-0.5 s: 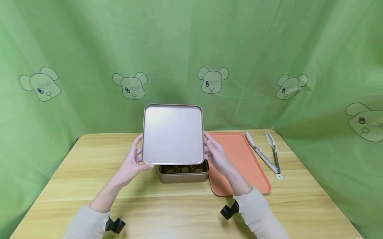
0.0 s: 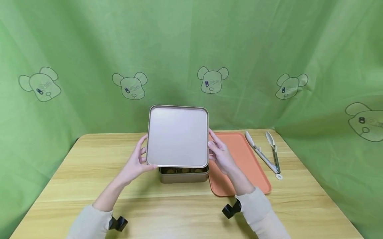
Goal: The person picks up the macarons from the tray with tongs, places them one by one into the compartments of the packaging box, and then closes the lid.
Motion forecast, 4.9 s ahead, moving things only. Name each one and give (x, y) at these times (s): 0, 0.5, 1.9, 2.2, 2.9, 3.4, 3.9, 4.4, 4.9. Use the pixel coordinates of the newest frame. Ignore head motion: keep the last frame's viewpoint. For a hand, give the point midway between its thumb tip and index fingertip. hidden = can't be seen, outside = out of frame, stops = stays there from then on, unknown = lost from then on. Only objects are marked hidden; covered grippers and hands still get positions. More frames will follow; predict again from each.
square metal box lid: (178, 136) (181, 138) (181, 133) (183, 135) (185, 144) (184, 147) (184, 151) stops
left hand: (162, 149) (160, 139) (165, 138) (164, 138) (171, 148) (171, 155) (173, 160) stops
right hand: (218, 134) (220, 135) (222, 135) (225, 136) (219, 146) (219, 150) (216, 158) (214, 159) (212, 159)

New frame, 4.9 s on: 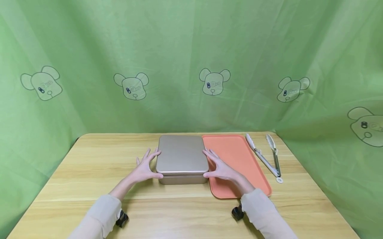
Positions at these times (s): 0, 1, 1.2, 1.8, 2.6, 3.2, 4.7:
left hand: (172, 162) (174, 163) (174, 163) (173, 163) (172, 164) (172, 163) (188, 151)

